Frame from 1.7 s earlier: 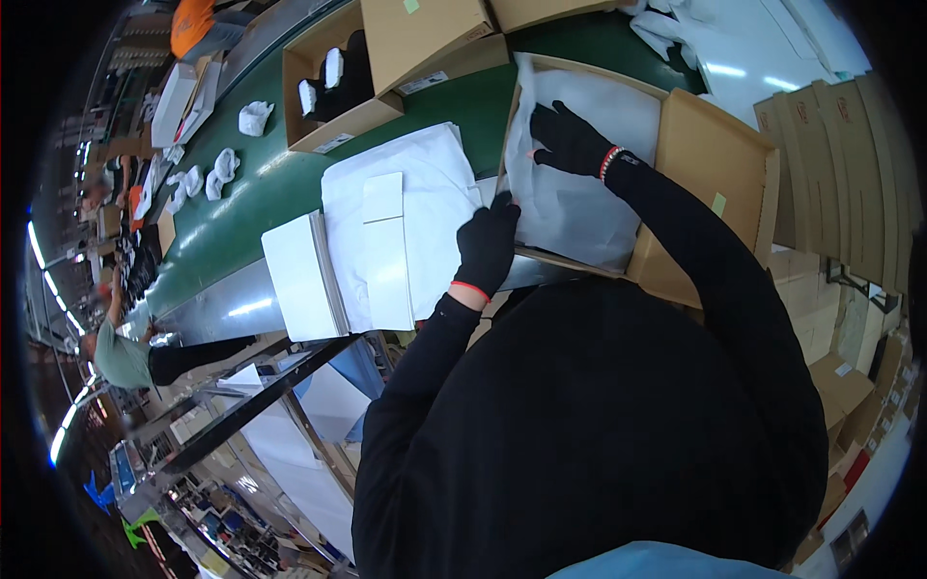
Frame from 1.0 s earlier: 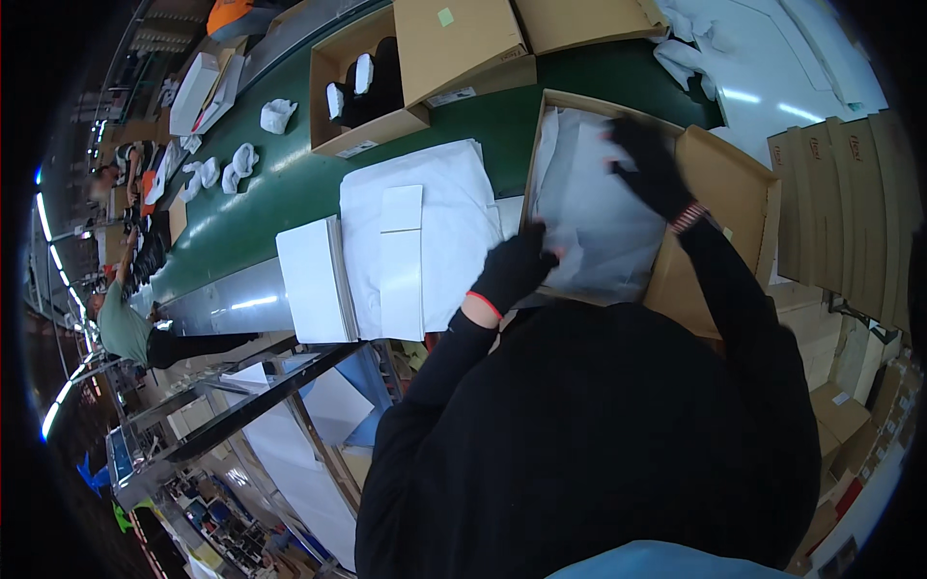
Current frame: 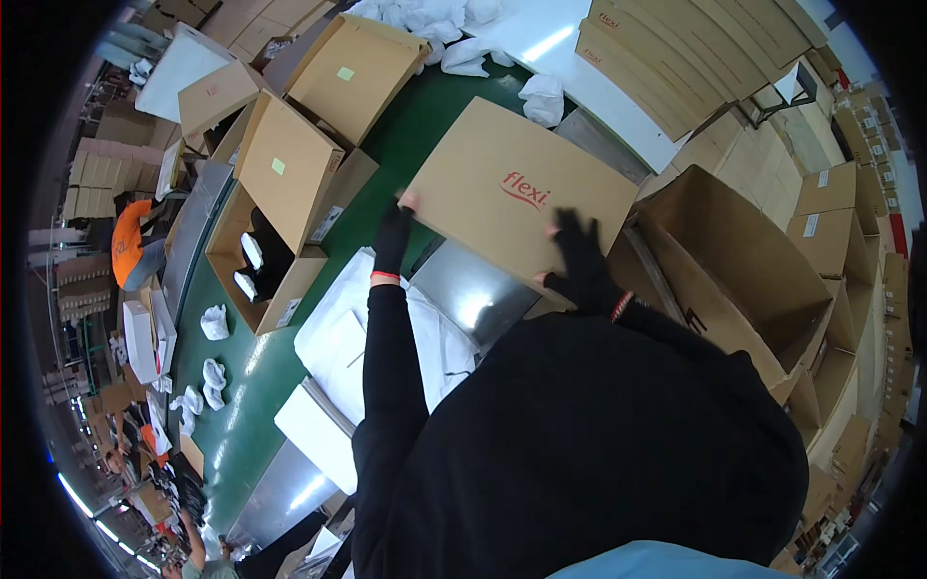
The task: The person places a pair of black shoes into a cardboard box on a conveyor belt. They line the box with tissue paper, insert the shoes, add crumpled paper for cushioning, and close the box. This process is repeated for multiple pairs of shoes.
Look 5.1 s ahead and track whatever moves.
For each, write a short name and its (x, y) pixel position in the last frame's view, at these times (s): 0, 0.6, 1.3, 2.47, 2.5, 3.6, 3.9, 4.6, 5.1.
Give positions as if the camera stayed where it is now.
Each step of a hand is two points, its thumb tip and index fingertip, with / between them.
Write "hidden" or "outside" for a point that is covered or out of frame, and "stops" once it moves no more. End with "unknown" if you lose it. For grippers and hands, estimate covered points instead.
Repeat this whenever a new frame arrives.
brown cardboard shoe box: (519, 193) (661, 183) (670, 85) (679, 48) (679, 48) hidden hidden hidden hidden
brown cardboard shoe box: (345, 123) (345, 123) (345, 123) (349, 98) (346, 104) (438, 143) (509, 162) (544, 164) (521, 260)
black ankle boot: hidden hidden hidden hidden hidden (444, 200) (441, 199) (463, 211) (368, 434)
black ankle boot: hidden hidden hidden hidden hidden (477, 152) (491, 171) (488, 171) (389, 406)
left hand: (407, 202)/(401, 203) (534, 214)/(521, 204) (639, 138)/(589, 114) (410, 160)/(374, 157) (386, 167)/(346, 166) (486, 260)/(477, 244) (488, 189)/(453, 185) (463, 217)/(439, 211) (403, 377)/(380, 381)
right hand: (543, 276)/(554, 225) (707, 258)/(684, 245) (686, 169)/(681, 172) (592, 155)/(586, 146) (569, 155)/(562, 144) (558, 182)/(547, 181) (557, 245)/(537, 243) (551, 253)/(527, 244) (574, 251)/(554, 239)

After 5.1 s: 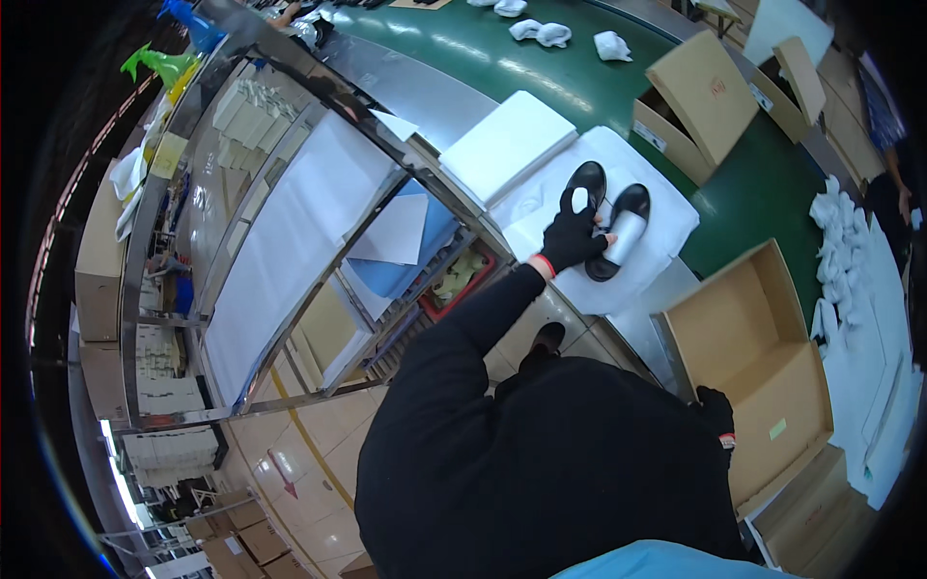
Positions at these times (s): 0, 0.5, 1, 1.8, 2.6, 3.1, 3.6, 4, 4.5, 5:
black ankle boot: (582, 203) (573, 182) stops
black ankle boot: (620, 232) (530, 190) stops
white tissue paper sheet: (297, 246) (292, 245) (333, 188) (424, 192) (426, 199) (460, 194) (569, 258) (586, 259) (608, 285) (619, 276)
white tissue paper sheet: hidden hidden hidden (258, 238) (344, 237) (357, 212) (370, 194) (387, 176) (377, 189) (382, 198)
left hand: (611, 240)/(599, 215) (357, 155)/(357, 163) (276, 159)/(282, 154) (390, 157)/(408, 167) (311, 150)/(320, 161) (270, 133)/(260, 132) (298, 151)/(291, 147) (359, 119)/(349, 113) (383, 124)/(362, 108) (390, 126)/(360, 103)
right hand: (692, 406)/(702, 388) (638, 317)/(641, 297) (631, 315)/(635, 295) (560, 238)/(551, 226) (589, 224)/(590, 229) (810, 348)/(811, 327) (798, 349)/(807, 326) (819, 380)/(838, 356) (814, 453)/(835, 427) (826, 399)/(841, 370)

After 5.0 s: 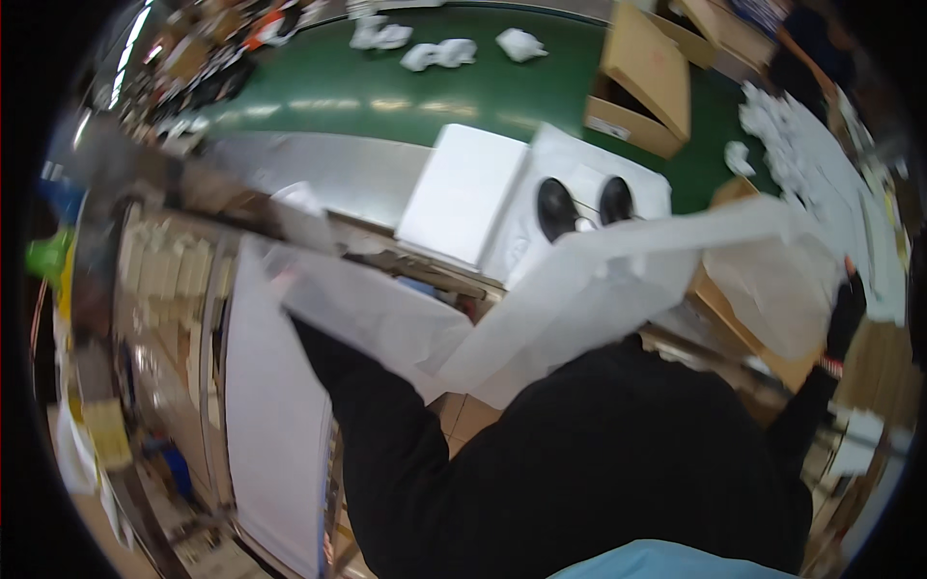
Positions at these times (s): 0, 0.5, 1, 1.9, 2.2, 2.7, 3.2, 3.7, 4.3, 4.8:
white tissue paper sheet: (637, 275) (761, 276) (775, 291) (765, 278) (800, 279) (787, 272) (767, 289) (788, 281) (775, 269) (774, 263)
white tissue paper sheet: (362, 311) (438, 355) stops
left hand: (336, 228)/(287, 215) (627, 300)/(651, 233) (678, 141)/(657, 139) (719, 248)/(701, 182) (716, 249)/(719, 206) (649, 152)/(661, 138) (712, 243)/(706, 230) (716, 260)/(710, 252) (719, 276)/(717, 265) (720, 284)/(716, 272)
right hand: (846, 288)/(847, 261) (876, 316)/(881, 302) (859, 370)/(857, 363) (854, 353)/(857, 340) (853, 357)/(856, 343) (854, 357)/(853, 347) (855, 341)/(854, 326) (765, 225)/(764, 200) (726, 206)/(729, 190) (751, 193)/(760, 188)

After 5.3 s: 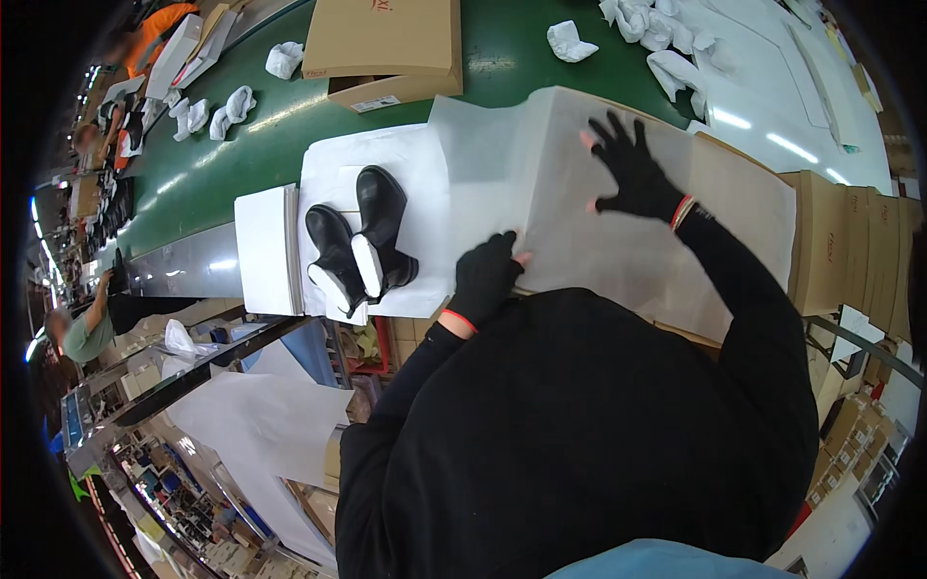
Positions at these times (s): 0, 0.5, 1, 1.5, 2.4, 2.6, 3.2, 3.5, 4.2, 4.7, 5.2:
black ankle boot: (333, 261) (333, 261) (333, 261) (277, 297) (620, 197) (594, 174) (587, 170) (587, 170) (587, 170) (575, 178) (566, 181)
white tissue paper sheet: (616, 217) (631, 216) (621, 213) (667, 229) stops
crumpled white paper wad: (569, 42) (569, 42) (569, 42) (569, 42) (569, 42) (569, 42) (592, 44) (560, 38) (576, 243) (551, 273) (551, 273)
left hand: (526, 258)/(513, 233) (525, 253)/(522, 225) (361, 334)/(309, 310) (232, 334)/(232, 316) (533, 250)/(536, 211) (534, 254)/(540, 215) (597, 66)/(589, 41) (560, 40)/(550, 27) (560, 272)/(576, 220) (544, 254)/(555, 242) (541, 250)/(544, 239)
right hand: (592, 201)/(588, 135) (621, 239)/(618, 167) (597, 230)/(601, 152) (579, 199)/(587, 146) (638, 183)/(615, 182) (612, 165)/(588, 163) (557, 290)/(560, 276) (567, 266)/(565, 239) (579, 259)/(569, 239) (585, 201)/(552, 145) (578, 205)/(550, 149)

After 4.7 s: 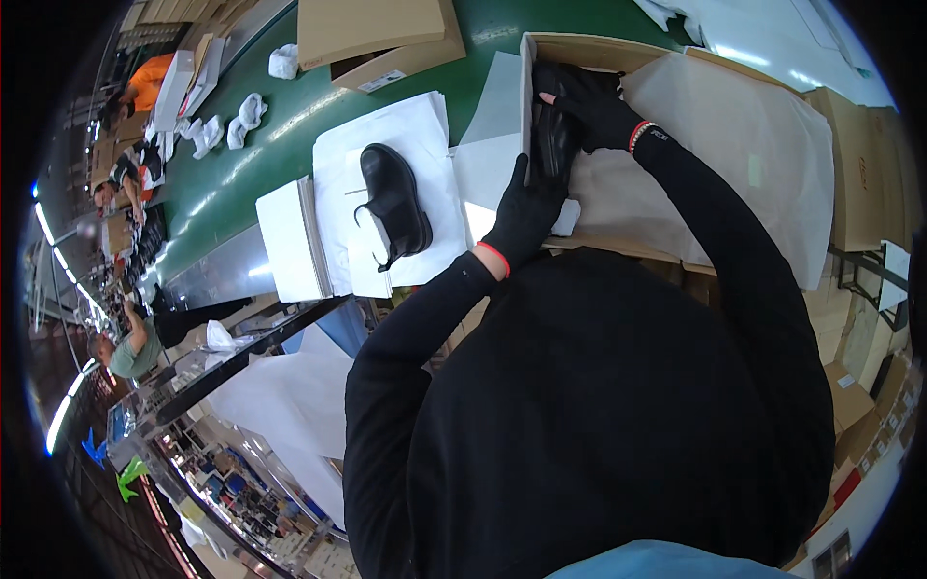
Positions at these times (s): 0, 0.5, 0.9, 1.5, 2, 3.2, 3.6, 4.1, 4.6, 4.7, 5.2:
white tissue paper sheet: (681, 159) (681, 159) (658, 166) (668, 179) (671, 163) (704, 148) stops
white cardboard sheet: (290, 240) (290, 240) (290, 240) (290, 240) (290, 240) (305, 240) (219, 226) (508, 81) (608, 146) (600, 154) (615, 150)
left hand: (549, 200)/(560, 186) (545, 196)/(546, 184) (456, 182)/(436, 168) (635, 252)/(638, 216) (585, 236)/(588, 212) (299, 266)/(283, 273) (226, 251)/(231, 247) (491, 145)/(447, 113) (597, 185)/(563, 136) (590, 190)/(552, 140) (595, 189)/(574, 139)
right hand: (589, 144)/(540, 91) (582, 148)/(539, 95) (616, 168)/(599, 116) (617, 140)/(621, 82) (633, 176)/(622, 111) (519, 219)/(508, 172) (526, 221)/(525, 172) (674, 188)/(681, 142) (713, 207)/(736, 159) (713, 206)/(734, 153) (712, 210)/(735, 147)

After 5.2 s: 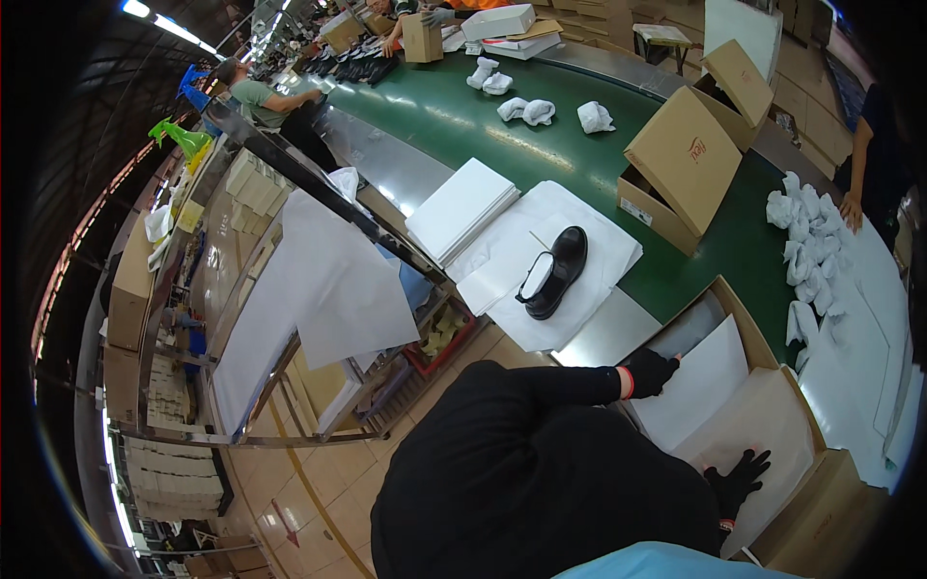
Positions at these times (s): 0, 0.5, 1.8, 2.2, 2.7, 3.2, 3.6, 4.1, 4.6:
brown cardboard shoe box: (727, 408) (727, 408) (727, 408) (727, 408) (727, 408) (714, 383) (715, 379) (729, 392) (729, 392)
black ankle boot: (555, 272) (561, 265) (688, 405) (686, 413) (696, 404) stops
white cardboard sheet: (695, 384) (707, 354) stops
crumpled white paper wad: hidden hidden hidden (795, 378) hidden hidden hidden (781, 350) (697, 391)
left hand: (661, 395)/(680, 356) (585, 306)/(588, 276) (678, 411)/(700, 373) (670, 415)/(697, 384) (631, 381)/(647, 356) (607, 388)/(626, 365) (609, 370)/(630, 348) (674, 380)/(675, 313) (696, 402)/(711, 344)
right hand: (707, 474)/(758, 446) (701, 485)/(755, 465) (682, 486)/(729, 468) (682, 486)/(727, 469) (798, 383)/(808, 392) (788, 362)/(796, 363) (784, 365)/(792, 361) (803, 356)/(815, 352) (689, 395)/(708, 360)

